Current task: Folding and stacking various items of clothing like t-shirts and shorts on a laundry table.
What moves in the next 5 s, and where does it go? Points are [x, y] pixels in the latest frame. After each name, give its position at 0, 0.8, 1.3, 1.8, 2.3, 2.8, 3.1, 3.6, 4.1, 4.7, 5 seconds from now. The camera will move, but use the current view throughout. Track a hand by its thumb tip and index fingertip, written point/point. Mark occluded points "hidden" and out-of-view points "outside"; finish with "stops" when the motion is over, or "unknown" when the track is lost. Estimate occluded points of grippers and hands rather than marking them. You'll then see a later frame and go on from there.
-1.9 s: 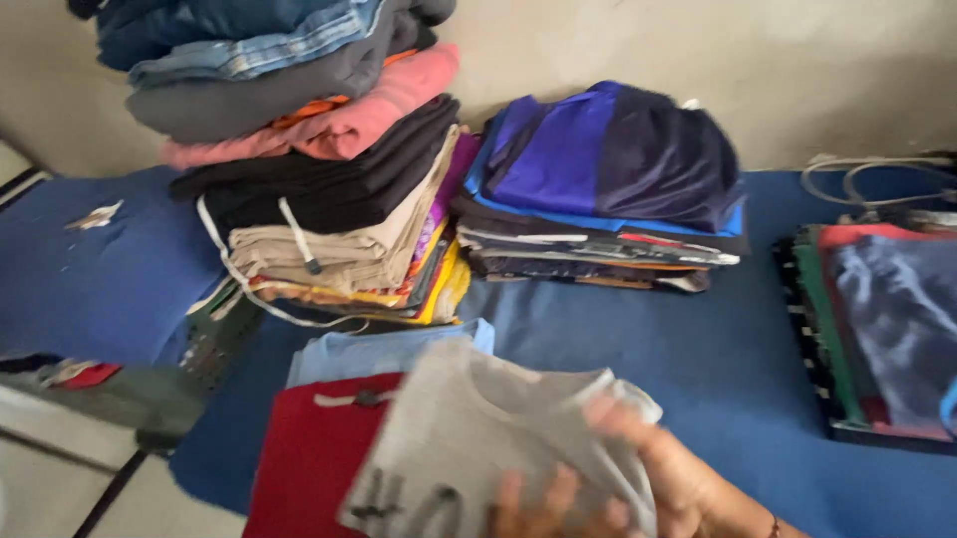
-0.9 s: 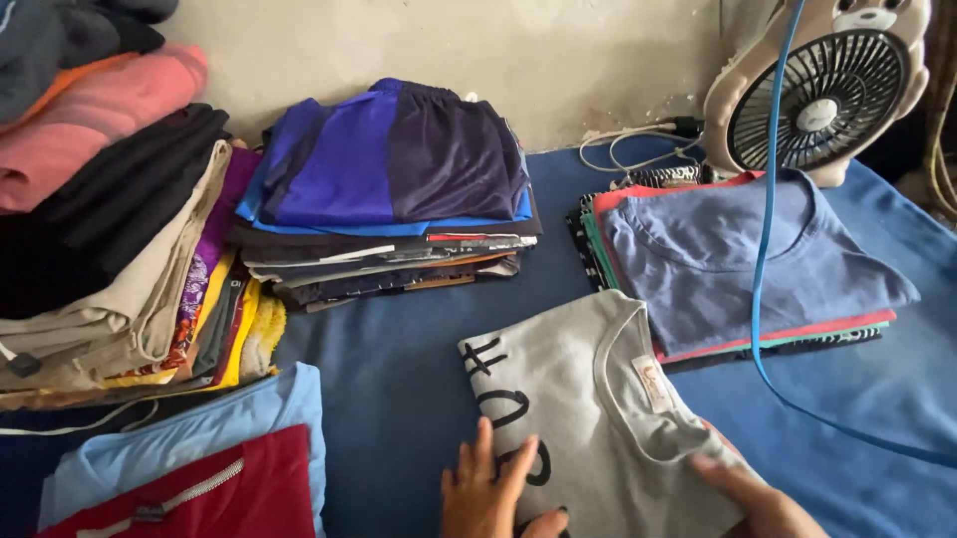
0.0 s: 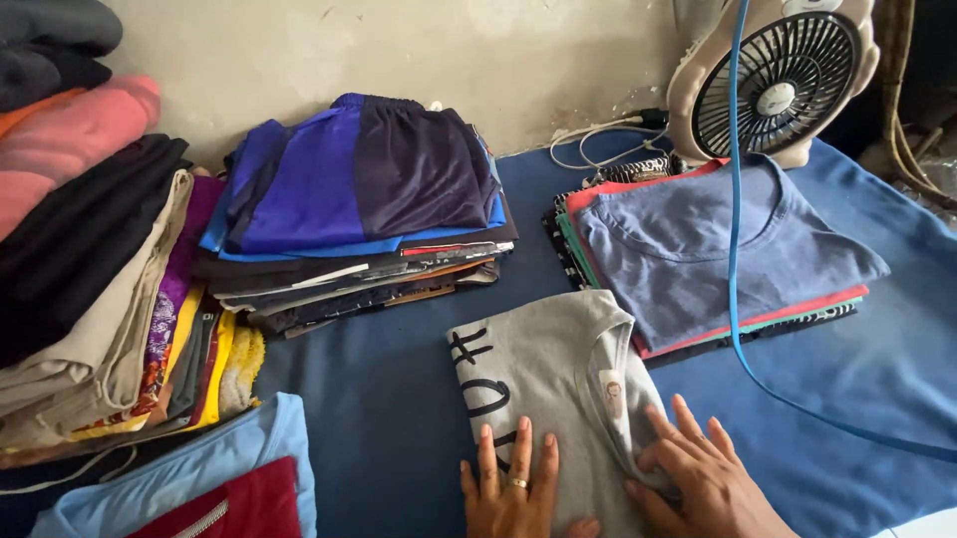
gray t-shirt with black lettering: [556, 415] [546, 439] [553, 451] [481, 462] [502, 450] [508, 451] [516, 446] [554, 428] [541, 431] [542, 440] [550, 436]
left hand: [603, 520]/[549, 437] [451, 493]/[405, 443] [465, 490]/[463, 424] outside/[354, 519] outside/[349, 476] [443, 516]/[425, 461] [569, 513]/[523, 443] [591, 505]/[570, 439] [378, 373]/[375, 372] [390, 425]/[388, 364] [412, 431]/[395, 366]
right hand: [633, 493]/[637, 454] [488, 504]/[468, 468] [526, 348]/[524, 337] [438, 416]/[420, 357] [475, 502]/[453, 434] [591, 414]/[589, 371] [605, 409]/[603, 353] [663, 417]/[667, 357] [604, 340]/[602, 298] [554, 392]/[572, 337] [458, 438]/[459, 363]

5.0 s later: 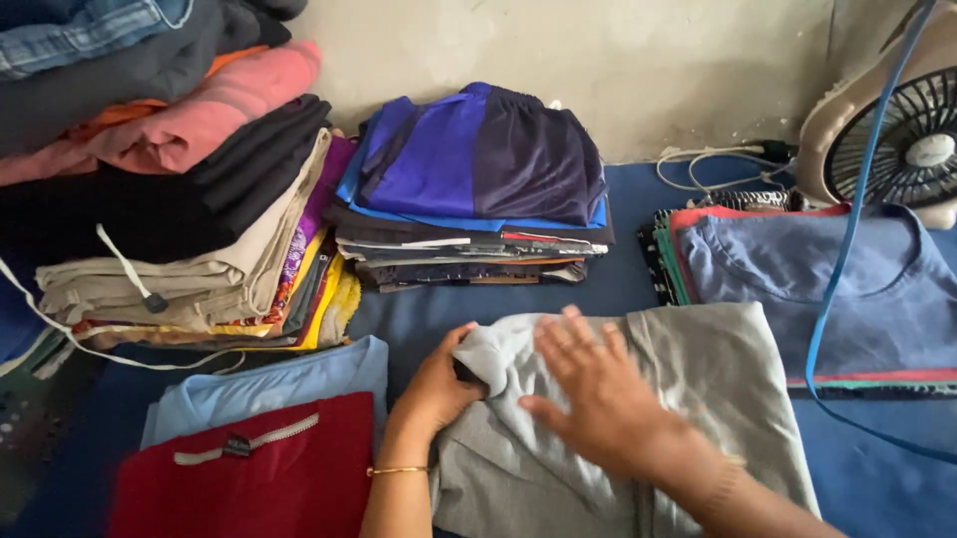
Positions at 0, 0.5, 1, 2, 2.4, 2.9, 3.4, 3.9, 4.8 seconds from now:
gray t-shirt with black lettering: [616, 426] [622, 413] [614, 407] [602, 416] [601, 419] [593, 419] [602, 421] [602, 421] [576, 413]
left hand: [486, 387]/[479, 328] [479, 362]/[480, 355] [414, 303]/[425, 283] [414, 482]/[389, 458] [377, 465]/[371, 461] [398, 501]/[388, 507] [399, 517]/[392, 496] [347, 488]/[368, 491] [654, 500]/[640, 433]
right hand: [527, 404]/[539, 338] [517, 419]/[521, 358] [522, 420]/[523, 364] [494, 467]/[481, 392] [489, 505]/[463, 471] outside/[438, 478] outside/[414, 468] [434, 528]/[411, 486] [618, 408]/[639, 342]

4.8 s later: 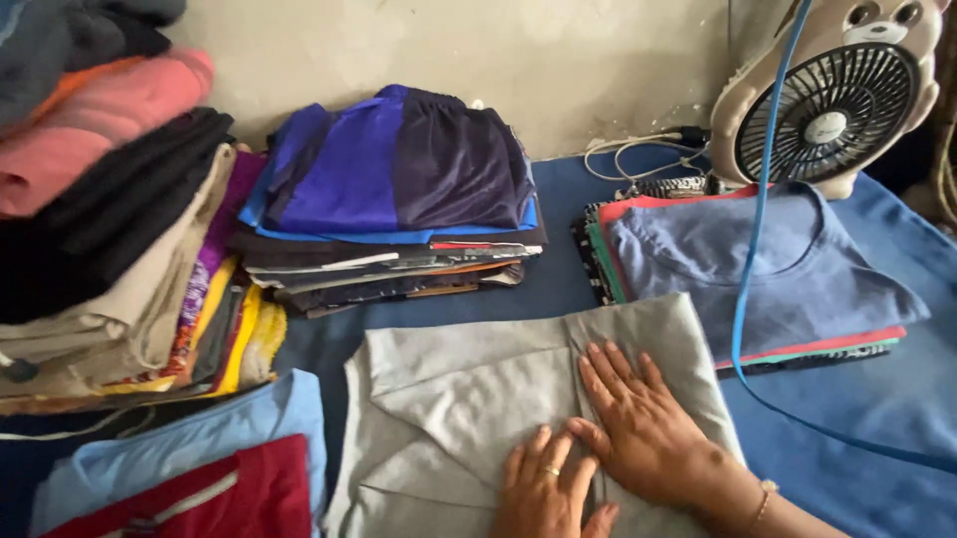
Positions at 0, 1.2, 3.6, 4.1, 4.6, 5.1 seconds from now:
gray t-shirt with black lettering: [531, 426] [551, 423] [428, 432] [493, 424] stops
left hand: [616, 504]/[595, 438] [628, 440]/[616, 409] [432, 508]/[436, 504] [407, 453]/[376, 431] [409, 462]/[398, 423] [374, 410]/[348, 410]
right hand: [571, 414]/[585, 344] [624, 309]/[620, 283] [443, 345]/[462, 330] [572, 376]/[589, 390] [593, 375]/[596, 364] [515, 311]/[549, 310]

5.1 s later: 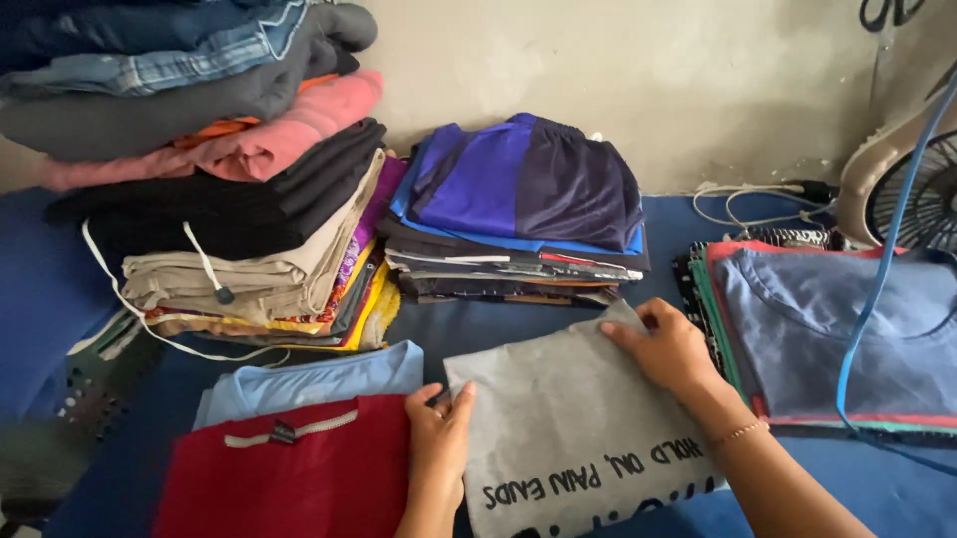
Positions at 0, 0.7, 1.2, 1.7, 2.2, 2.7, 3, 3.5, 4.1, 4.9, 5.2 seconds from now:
gray t-shirt with black lettering: [576, 426] [590, 422] [579, 433] [570, 432] [564, 434] [564, 423] [551, 426] [533, 433] [527, 415] [577, 270] [593, 436]
left hand: [468, 386]/[443, 383] [457, 387]/[456, 377] [468, 413]/[475, 377] [510, 403]/[498, 351] [520, 409]/[489, 370] [447, 379]/[444, 355] [433, 385]/[433, 358] [427, 424]/[424, 371] [518, 460]/[480, 409] [505, 429]/[521, 381] [506, 480]/[471, 428]
right hand: [607, 326]/[639, 332] [699, 320]/[702, 338] [651, 375]/[657, 346] [603, 372]/[606, 326] [605, 365]/[623, 323] [607, 321]/[623, 318] [585, 318]/[604, 322] [558, 330]/[574, 326] [566, 363]/[593, 322] [623, 346]/[586, 323] [531, 526]/[500, 507]

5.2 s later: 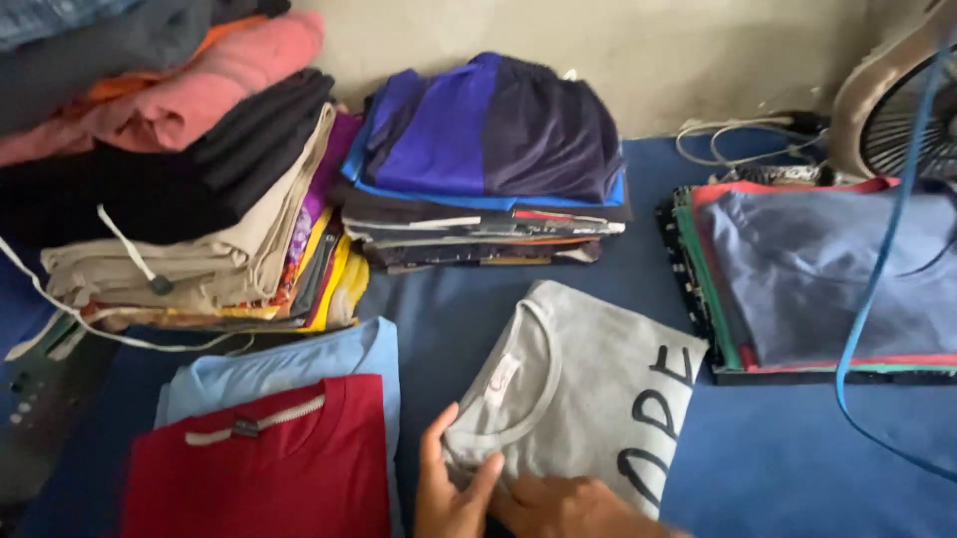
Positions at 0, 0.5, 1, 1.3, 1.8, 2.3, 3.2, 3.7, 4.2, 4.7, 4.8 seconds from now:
gray t-shirt with black lettering: [580, 403] [572, 418] [571, 416] [572, 419] [569, 419] [572, 420] [567, 408] [578, 384] [591, 386] [589, 437] [585, 451]
left hand: [491, 455]/[453, 403] [460, 472]/[451, 414] [453, 452]/[460, 418] [452, 430]/[452, 395] [447, 434]/[439, 395] [510, 497]/[503, 424] [592, 452]/[560, 395] [568, 280]/[554, 279] [544, 290]/[533, 305] [681, 326]/[684, 335] [716, 395]/[729, 395]
right hand: [519, 502]/[485, 486] [546, 465]/[537, 398] [621, 311]/[621, 312] [629, 310]/[629, 308] outside/[576, 514] outside/[545, 506] [581, 327]/[582, 309] [619, 322]/[611, 312] [639, 329]/[653, 338] [686, 462]/[712, 400] [700, 506]/[736, 426]

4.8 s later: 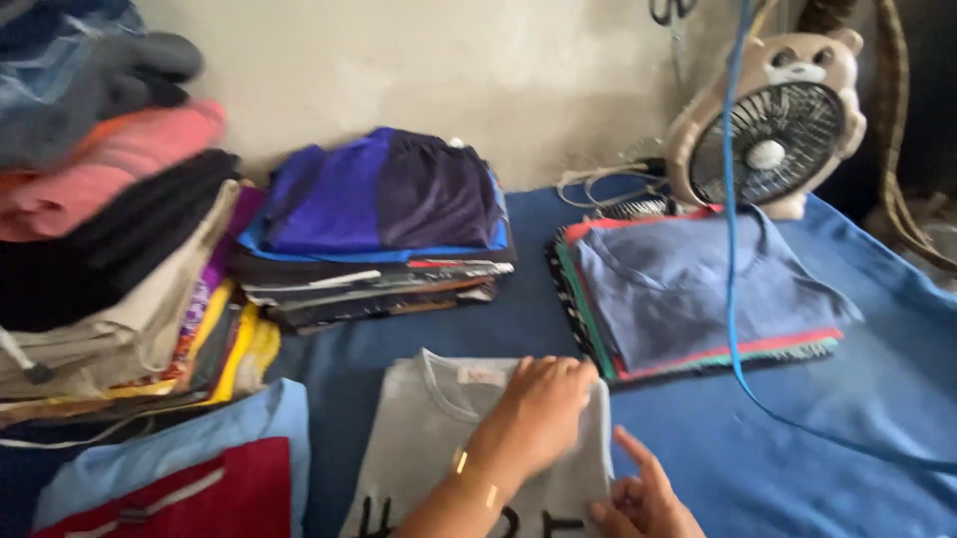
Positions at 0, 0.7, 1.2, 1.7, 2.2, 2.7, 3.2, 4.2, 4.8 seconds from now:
gray t-shirt with black lettering: [481, 471] [465, 465] [469, 455] [474, 448] [475, 445] [470, 449] [444, 454] [435, 437] [469, 461]
left hand: [575, 394]/[586, 392] [525, 514]/[515, 456] outside/[552, 478] [588, 497]/[563, 459] [558, 519]/[571, 471] outside/[581, 478] [542, 499]/[542, 486] [414, 485]/[413, 471] [405, 484]/[386, 441]
right hand: [594, 505]/[617, 425] [589, 416]/[590, 396] [579, 388]/[568, 382] [576, 384]/[562, 377] [585, 387]/[578, 366] [576, 391]/[575, 391] [527, 438]/[517, 380] [390, 348]/[393, 355] [550, 464]/[546, 423]

